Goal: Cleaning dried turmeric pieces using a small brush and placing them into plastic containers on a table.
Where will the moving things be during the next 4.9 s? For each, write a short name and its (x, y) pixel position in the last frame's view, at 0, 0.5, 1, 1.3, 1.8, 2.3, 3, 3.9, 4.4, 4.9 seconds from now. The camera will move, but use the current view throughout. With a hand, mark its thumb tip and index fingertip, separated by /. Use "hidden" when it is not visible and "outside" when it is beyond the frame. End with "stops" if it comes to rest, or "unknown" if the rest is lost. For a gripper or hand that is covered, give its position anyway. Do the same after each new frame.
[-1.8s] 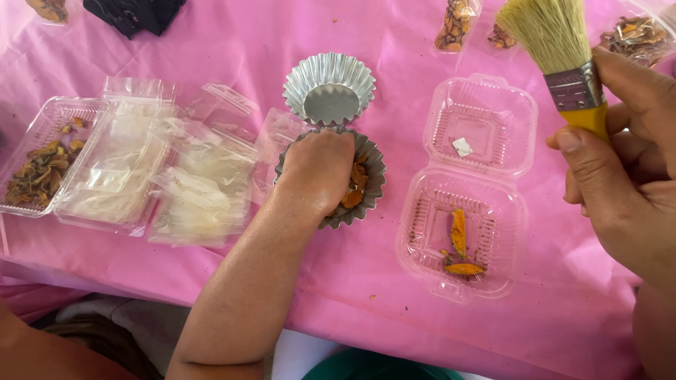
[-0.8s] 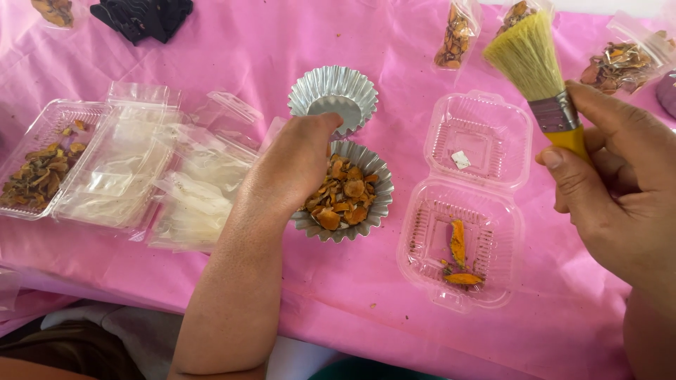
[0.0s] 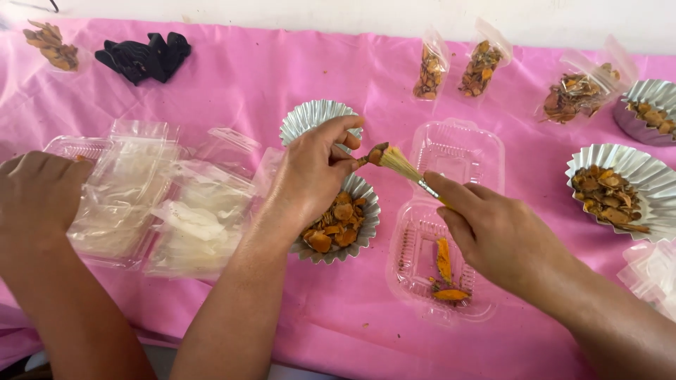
yellow-handled brush: (429, 188) (464, 136) (461, 154) (460, 140) (453, 160) (507, 136) (576, 123) (519, 140) (509, 145) (472, 152)
tapered dried turmeric piece: (372, 156) (394, 153) (435, 175) (429, 168) (397, 145) (436, 249) (445, 261) stops
tiny turmeric fragment: hidden hidden hidden (395, 151) (395, 151) (395, 151) hidden (429, 223) hidden hidden
left hand: (350, 165)/(365, 127) (370, 163)/(387, 112) (424, 187)/(441, 139) (415, 179)/(422, 172) (381, 155)/(389, 149) (416, 246)/(427, 253) (362, 150)/(371, 156) (422, 218)/(431, 222) (333, 208)/(328, 200) (383, 159)/(386, 171)
right hand: (445, 213)/(426, 173) (466, 164)/(463, 127) (450, 176)/(446, 147) (452, 166)/(455, 133) (467, 187)/(453, 149) (518, 158)/(513, 122) (586, 152)/(588, 103) (541, 164)/(522, 134) (521, 163)/(506, 134) (482, 179)/(465, 140)

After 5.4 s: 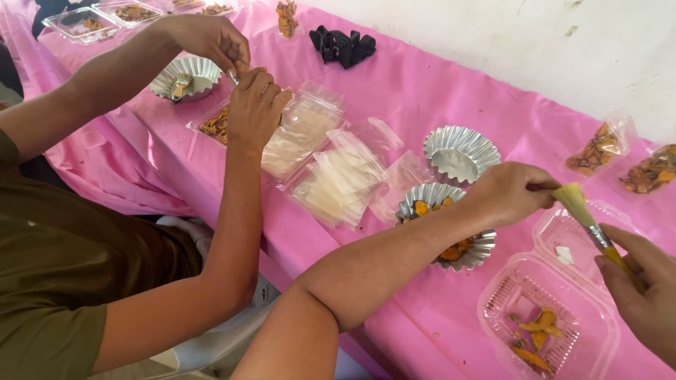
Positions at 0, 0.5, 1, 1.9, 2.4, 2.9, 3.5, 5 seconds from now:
yellow-handled brush: (600, 239) (629, 238) (618, 254) outside outside outside outside (559, 274)
round dried turmeric slice: (568, 231) (593, 246) (602, 247) (602, 215) (599, 206) (604, 218) (578, 314) (578, 314)
clear plastic clamshell container: (560, 290) (560, 290) (560, 290) (560, 290) (560, 290) (560, 290) (560, 290) (547, 286)
left hand: (560, 198)/(563, 195) (569, 236)/(594, 244) (573, 243)/(603, 240) (550, 216)/(566, 216) (550, 208)/(561, 207) (559, 224)/(567, 220) (542, 300)/(524, 298) (478, 207)/(482, 211)
right hand: (600, 261)/(598, 227) (622, 230)/(598, 229) (598, 257)/(589, 244) outside/(666, 229) (657, 253)/(664, 242) (651, 236)/(656, 246) outside (567, 289)/(555, 275)

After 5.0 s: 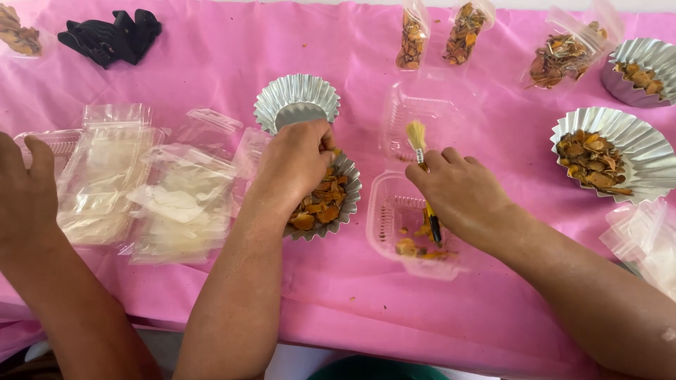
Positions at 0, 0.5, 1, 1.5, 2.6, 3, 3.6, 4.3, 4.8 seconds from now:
yellow-handled brush: (425, 174) (488, 141) (463, 138) (475, 123) (489, 133) (510, 137) (548, 99) (544, 109) (543, 109)
oval dried turmeric slice: (335, 153) (374, 142) (389, 130) (419, 143) (405, 133) (407, 166) (410, 217) stops
left hand: (327, 155)/(332, 157) (366, 149)/(374, 133) (383, 138)/(383, 109) (416, 149)/(427, 113) (393, 135)/(397, 140) (386, 125)/(389, 134) (367, 183)/(370, 185) (293, 182)/(309, 183) (319, 172)/(317, 178)
right hand: (436, 183)/(422, 177) (446, 140)/(431, 125) (438, 131)/(430, 116) (429, 142)/(439, 106) (468, 138)/(465, 113) (462, 134)/(449, 123) (509, 87)/(508, 84) (502, 95)/(502, 90) (502, 96)/(500, 88)

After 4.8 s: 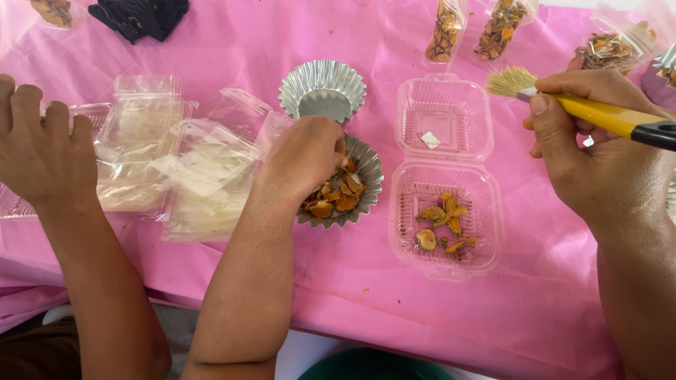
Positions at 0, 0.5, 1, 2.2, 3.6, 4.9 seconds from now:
yellow-handled brush: (586, 110) (524, 139) (501, 154) (603, 108) (581, 109) (483, 129)
long thin dried turmeric piece: hidden (402, 143) hidden (445, 151) (412, 198) (412, 198)
small dried turmeric sliver: hidden hidden hidden hidden (363, 146) (433, 140)
left hand: (338, 162)/(336, 168) (394, 127)/(387, 137) (397, 121)/(403, 124) (427, 148)/(428, 149) (347, 145)/(359, 145) (426, 143)/(437, 109)
right hand: (543, 94)/(541, 85) (469, 143)/(470, 125) (453, 147)/(451, 134) (533, 116)/(527, 116) (530, 108)/(526, 112) (444, 146)/(450, 117)

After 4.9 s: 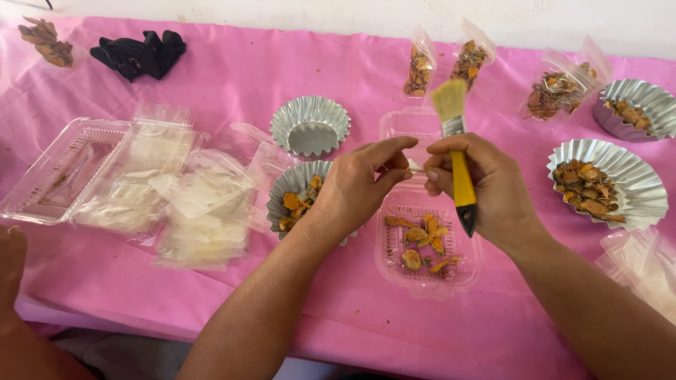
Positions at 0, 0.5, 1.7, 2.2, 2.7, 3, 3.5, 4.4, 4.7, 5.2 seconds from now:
yellow-handled brush: (457, 158) (445, 161) (555, 133) (538, 137) (540, 134) (519, 153) (483, 187) (442, 178) (438, 180) (534, 142)
small dried turmeric sliver: (414, 169) (411, 156) (417, 221) hidden hidden hidden hidden hidden hidden hidden
brown dried turmeric chip: hidden hidden hidden hidden hidden (326, 183) (388, 161) (420, 169) (412, 159) (408, 149)
left hand: (408, 171)/(416, 141) (406, 159)/(407, 155) (411, 221)/(407, 225) (335, 227)/(341, 211) (300, 193)/(314, 201) (306, 189)/(310, 192) (381, 167)/(396, 159) (413, 181)/(423, 167) (403, 163)/(410, 159) (395, 150)/(410, 152)
right hand: (424, 174)/(428, 148) (421, 175)/(411, 164) (535, 118)/(519, 115) (518, 125)/(508, 119) (522, 121)/(511, 116) (488, 150)/(482, 135) (447, 180)/(442, 161) (440, 174)/(424, 155) (435, 180)/(421, 162) (492, 136)/(483, 127)

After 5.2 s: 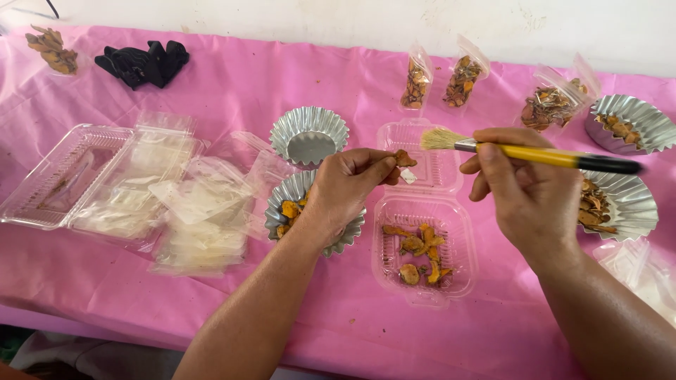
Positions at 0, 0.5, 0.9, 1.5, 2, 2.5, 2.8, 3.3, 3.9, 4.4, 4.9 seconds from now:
yellow-handled brush: (525, 153) (541, 136) (525, 142) (528, 139) (484, 170) (487, 158) (450, 179) (435, 187) (517, 173) (518, 142) (531, 135)
brown dried turmeric chip: (405, 158) (422, 234) hidden hidden hidden hidden hidden hidden hidden hidden hidden
short orange turmeric slice: hidden hidden hidden hidden (383, 189) (386, 167) (410, 186) (420, 177) (412, 173) (405, 170) (410, 255)
left hand: (392, 160)/(406, 161) (418, 233)/(420, 236) (310, 229)/(326, 239) (297, 208)/(318, 210) (383, 180)/(388, 164) (382, 160)/(380, 145) (408, 180)/(412, 156) (425, 184)/(418, 160) (400, 176)/(398, 159) (400, 179)/(404, 168) (368, 203)/(378, 200)
right hand: (485, 147)/(477, 138) (507, 128)/(499, 126) (494, 136)/(488, 132) (501, 133)/(494, 128) (450, 176)/(431, 164) (453, 157)/(445, 149) (410, 197)/(422, 163) (428, 186)/(426, 158) (476, 175)/(464, 162) (479, 144)/(471, 142) (498, 128)/(496, 123)

